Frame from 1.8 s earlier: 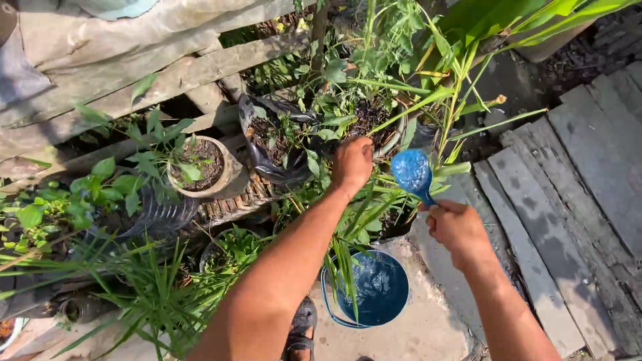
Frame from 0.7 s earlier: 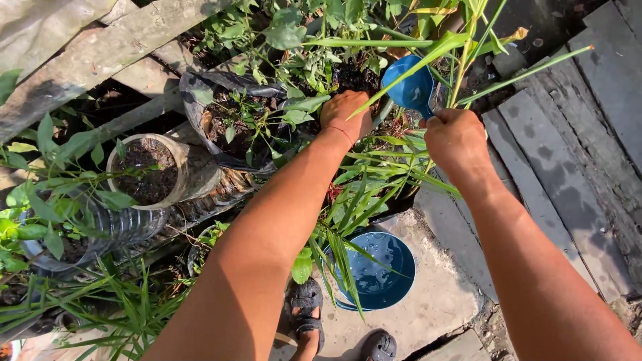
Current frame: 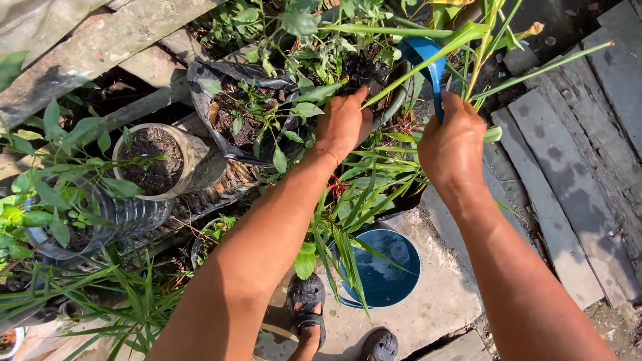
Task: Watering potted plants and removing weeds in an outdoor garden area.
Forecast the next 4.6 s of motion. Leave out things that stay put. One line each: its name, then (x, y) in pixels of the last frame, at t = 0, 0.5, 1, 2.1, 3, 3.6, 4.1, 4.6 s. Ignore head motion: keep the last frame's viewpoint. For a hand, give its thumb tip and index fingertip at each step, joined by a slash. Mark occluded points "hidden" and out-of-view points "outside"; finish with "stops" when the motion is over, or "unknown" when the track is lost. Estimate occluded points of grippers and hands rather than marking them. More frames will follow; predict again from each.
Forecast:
blue plastic scoop: (426, 60) (452, 120) (380, 252) (390, 261) outside (397, 270) (363, 246) (374, 249)
left hand: (364, 112)/(365, 89) (371, 118)/(367, 120) (388, 274)/(382, 275) (389, 267)/(388, 263) (380, 72)/(363, 64) (400, 271)/(382, 256) (368, 254)/(367, 252) (375, 262)/(357, 242)
right hand: (436, 121)/(442, 99) (455, 182)/(465, 156) (394, 280)/(397, 274) (399, 282)/(400, 285) (420, 62)/(422, 50) (411, 290)/(417, 278) (366, 261)/(373, 259) (383, 267)/(385, 263)

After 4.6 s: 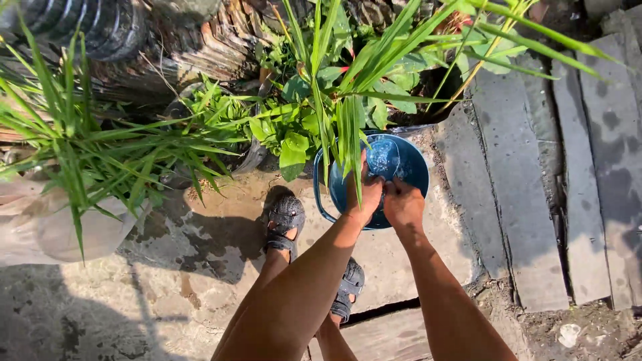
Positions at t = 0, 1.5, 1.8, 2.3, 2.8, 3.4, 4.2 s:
blue plastic scoop: (383, 160) hidden outside (381, 168) (386, 167) (585, 63) hidden
left hand: (381, 177)/(366, 150) outside (459, 68)/(462, 48) (401, 179)/(377, 171) (395, 175)/(387, 187) (598, 77)/(546, 80) outside

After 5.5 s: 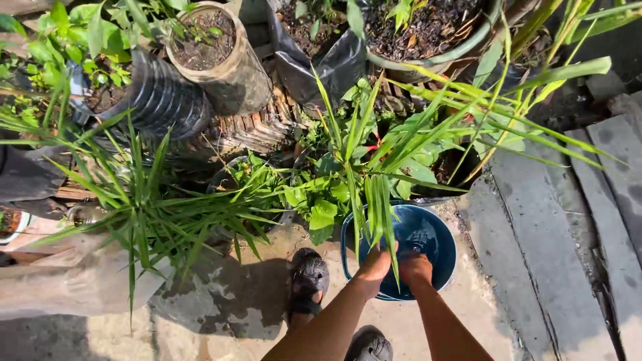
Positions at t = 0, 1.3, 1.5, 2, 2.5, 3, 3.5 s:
blue plastic scoop: (412, 241) outside outside (478, 225) (417, 239) (405, 231) (493, 132)
left hand: (397, 242)/(390, 232) (483, 83)/(478, 84) (477, 94)/(460, 93) (487, 237)/(443, 220) (420, 248)/(393, 243) (418, 239)/(396, 226) (486, 169)/(459, 140)
right hand: (403, 257)/(407, 259) (503, 10)/(506, 25) outside (502, 271)/(508, 254) (421, 254)/(424, 252) (418, 251)/(418, 246) (529, 178)/(519, 172)

